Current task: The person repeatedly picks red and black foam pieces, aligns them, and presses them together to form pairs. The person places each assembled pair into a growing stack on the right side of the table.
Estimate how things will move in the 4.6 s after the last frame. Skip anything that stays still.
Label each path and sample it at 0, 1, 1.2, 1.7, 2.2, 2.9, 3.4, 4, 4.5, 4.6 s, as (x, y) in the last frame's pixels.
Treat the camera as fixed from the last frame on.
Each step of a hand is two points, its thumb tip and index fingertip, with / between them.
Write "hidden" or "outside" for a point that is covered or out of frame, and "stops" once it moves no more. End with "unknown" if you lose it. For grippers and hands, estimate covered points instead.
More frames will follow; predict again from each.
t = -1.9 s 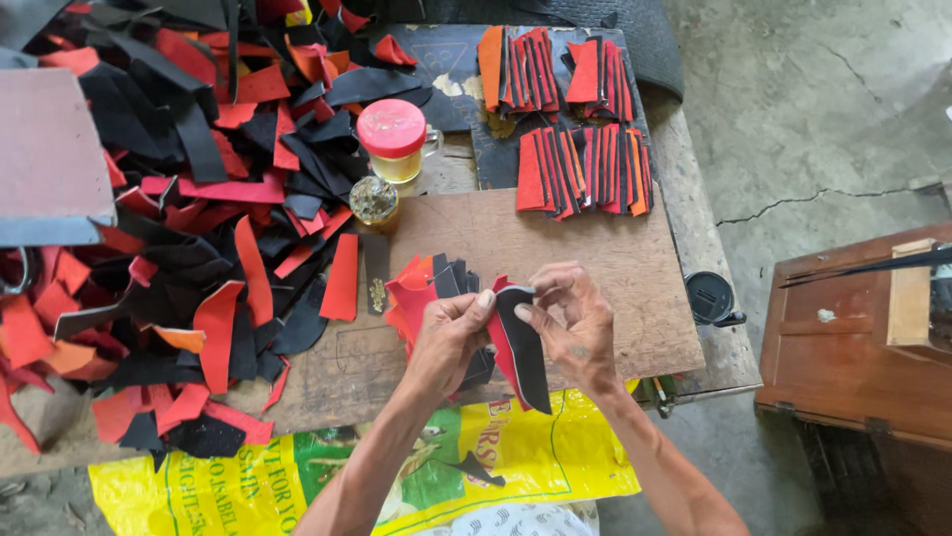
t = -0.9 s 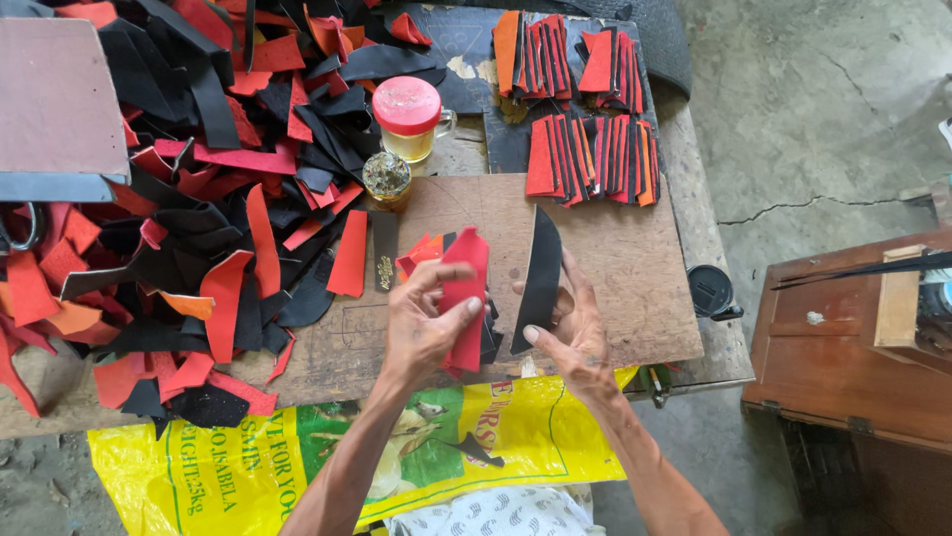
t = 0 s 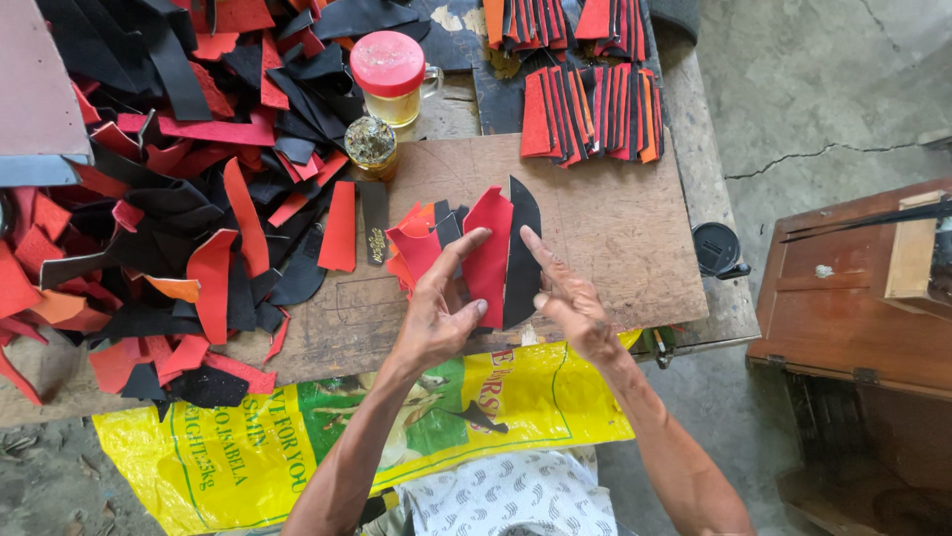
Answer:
crimson foam piece with notched end: (486, 259) (486, 248) (488, 246) (488, 247) (490, 251) (483, 243) stops
left hand: (481, 311)/(487, 235) (497, 317)/(487, 233) (502, 319)/(489, 234) (503, 319)/(490, 234) (503, 322)/(493, 234) (499, 312)/(494, 240) (494, 309)/(486, 235) (496, 303)/(490, 239) stops
right hand: (540, 309)/(527, 235) (527, 311)/(534, 227) (525, 310)/(534, 224) (525, 311)/(529, 225) (526, 314)/(527, 227) (519, 305)/(513, 256) (517, 312)/(515, 252) (515, 310)/(516, 256) (511, 312)/(514, 261) (510, 313)/(513, 263)

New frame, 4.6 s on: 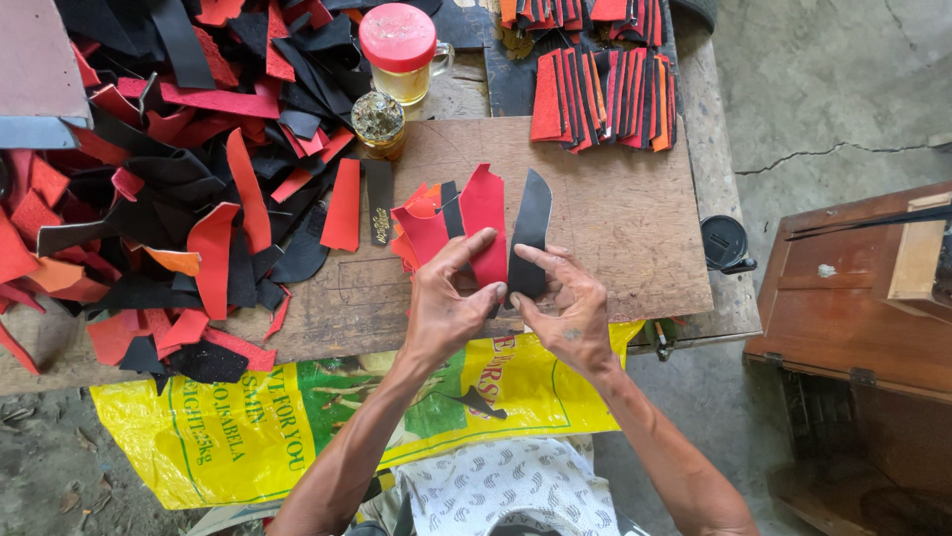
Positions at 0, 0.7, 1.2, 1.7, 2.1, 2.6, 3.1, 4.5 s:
crimson foam piece with notched end: (485, 226) (491, 247) (491, 248) (496, 254) (493, 254) (495, 257) (494, 260) (493, 272)
curved black foam piece: (530, 235) (536, 247) (536, 248) (538, 252) (538, 250) (538, 253) (534, 258) (529, 274)
right hand: (515, 301)/(520, 250) (527, 292)/(528, 246) stops

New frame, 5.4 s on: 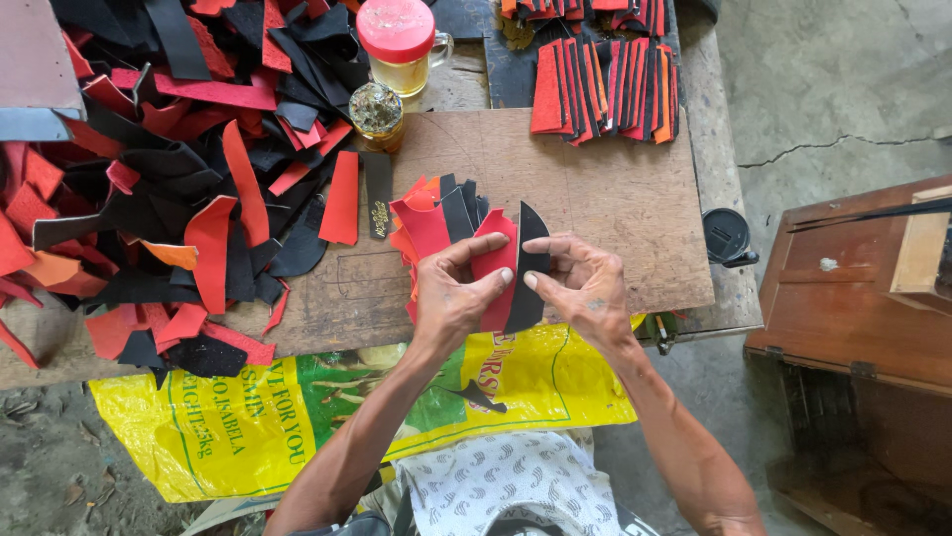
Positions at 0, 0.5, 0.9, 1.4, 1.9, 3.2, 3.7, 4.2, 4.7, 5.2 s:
crimson foam piece with notched end: (495, 266) (496, 271) (496, 278) (497, 280) (498, 282) (497, 283) (505, 305) (506, 300) (504, 301) (504, 312)
curved black foam piece: (530, 268) (530, 274) (532, 281) (531, 284) (531, 289) (530, 289) (539, 305) (538, 300) (536, 301) (541, 308)
right hand: (529, 277)/(527, 244) (524, 279)/(524, 245) (531, 280)/(530, 249) (529, 283)/(527, 253) (534, 280)/(533, 248) (534, 276)/(534, 249) (538, 271)/(544, 254) (539, 272)/(551, 250) (537, 275)/(550, 249) (536, 279)/(546, 238)

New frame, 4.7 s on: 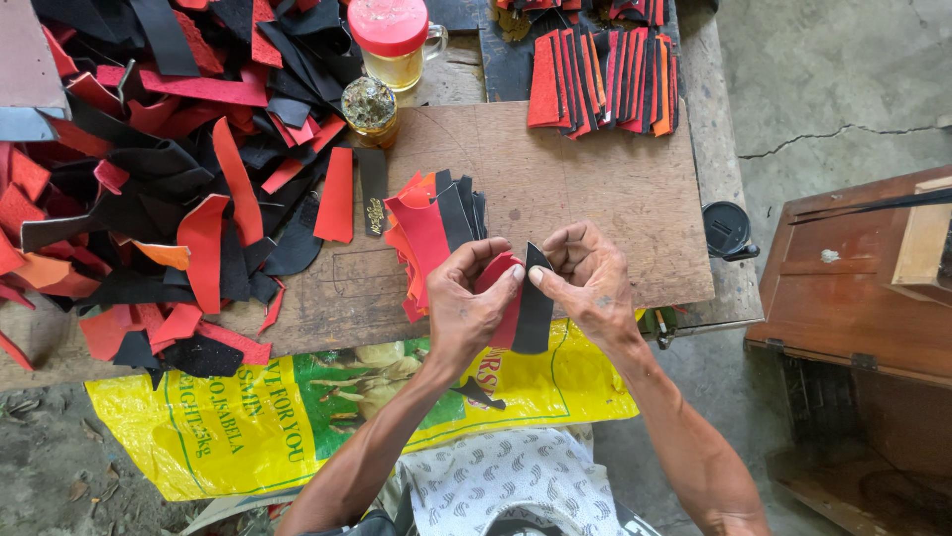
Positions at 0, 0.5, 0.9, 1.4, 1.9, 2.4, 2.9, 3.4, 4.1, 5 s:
crimson foam piece with notched end: (503, 299) (503, 310) (495, 305) (489, 284) (472, 279) (444, 260) (446, 242) (439, 240) (431, 197) (431, 197)
curved black foam piece: (535, 299) (540, 306) (530, 299) (526, 276) (508, 271) (482, 242) (474, 225) (471, 229) (480, 228) (480, 228)
tapered orange-red foam strip: (541, 83) (541, 83) (541, 83) (541, 83) (541, 83) (541, 83) (541, 83) (541, 83) (541, 83) (565, 93)
left hand: (518, 269)/(507, 247) (507, 262)/(496, 237) (513, 272)/(500, 243) (505, 254)/(486, 218) (492, 249)/(467, 216) (461, 224)/(437, 200) (461, 230)/(415, 169) (450, 248)/(393, 208) (538, 168)/(545, 131) (549, 129)/(554, 121)
right hand: (537, 273)/(550, 246) (536, 277)/(546, 235) (528, 277)/(540, 237) (514, 284)/(505, 281) (495, 293)/(486, 288) (481, 306)/(491, 321) (475, 290)/(476, 267) (463, 265)/(489, 213) (598, 153)/(605, 120) (601, 143)/(587, 120)

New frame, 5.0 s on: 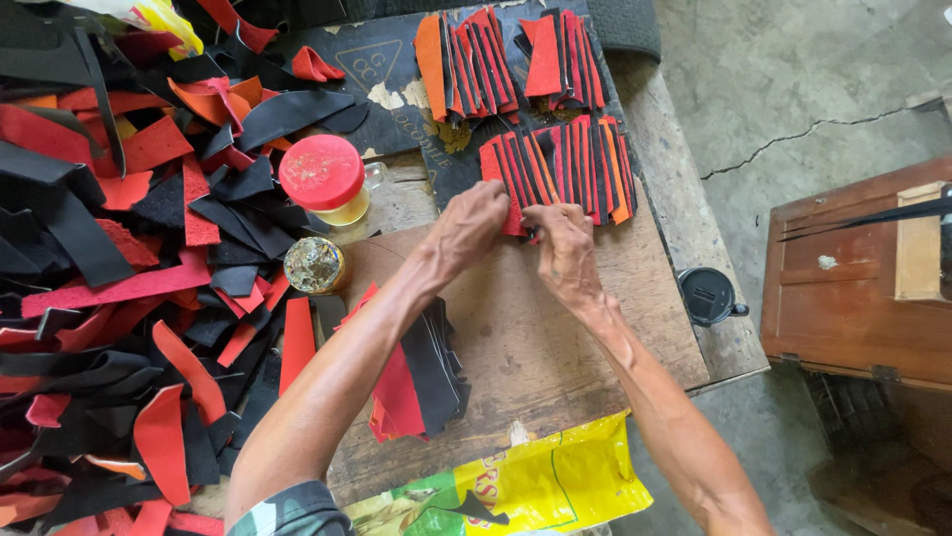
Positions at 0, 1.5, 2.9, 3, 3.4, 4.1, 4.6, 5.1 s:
tapered orange-red foam strip: (498, 185) (417, 370) (431, 365) stops
rectangular black foam strip: hidden (504, 352) (472, 342) (474, 342) (472, 344) stops
left hand: (492, 217)/(495, 208) (425, 378)/(364, 317) (449, 420)/(427, 340) (449, 419)/(427, 340) (452, 420)/(428, 341) (451, 418)/(427, 340) (450, 416)/(427, 341) (446, 399)/(423, 339)
right hand: (544, 229)/(525, 212) (536, 376)/(527, 353) (482, 377)/(484, 349) (482, 376)/(483, 350) (484, 378)/(484, 351) (479, 399)/(479, 353) stops

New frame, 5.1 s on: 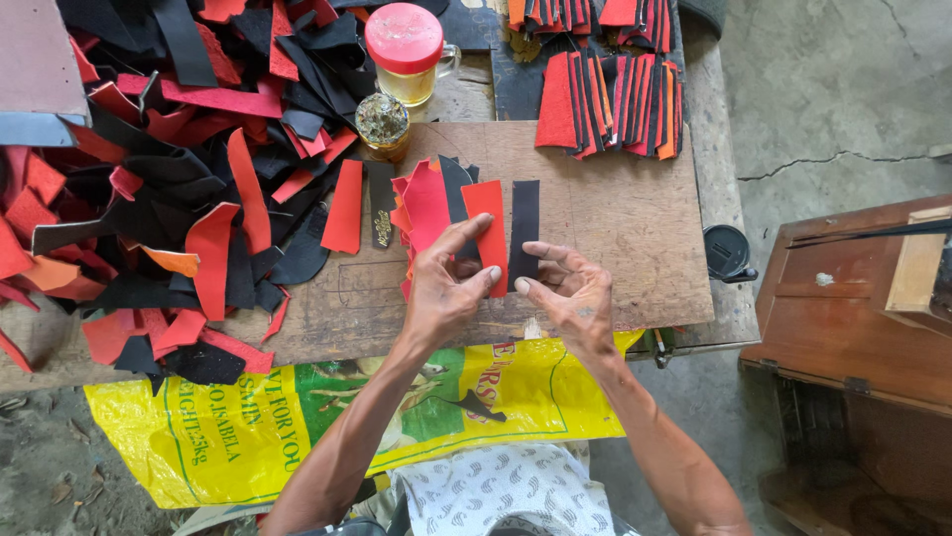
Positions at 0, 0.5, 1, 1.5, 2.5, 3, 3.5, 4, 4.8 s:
tapered orange-red foam strip: (488, 238) (484, 238) (486, 240) (492, 251) (495, 260) (494, 272) (495, 282) (497, 291) (499, 310)
rectangular black foam strip: (524, 235) (526, 235) (522, 237) (528, 249) (528, 262) (526, 274) (524, 283) (525, 294) (529, 311)
left hand: (497, 271)/(487, 213) (495, 270)/(483, 213) (494, 273)/(485, 216) (499, 275)/(495, 229) (500, 273)/(492, 230) (504, 275)/(498, 235) (502, 281)/(498, 237) (505, 274)/(498, 243) (509, 266)/(501, 245)

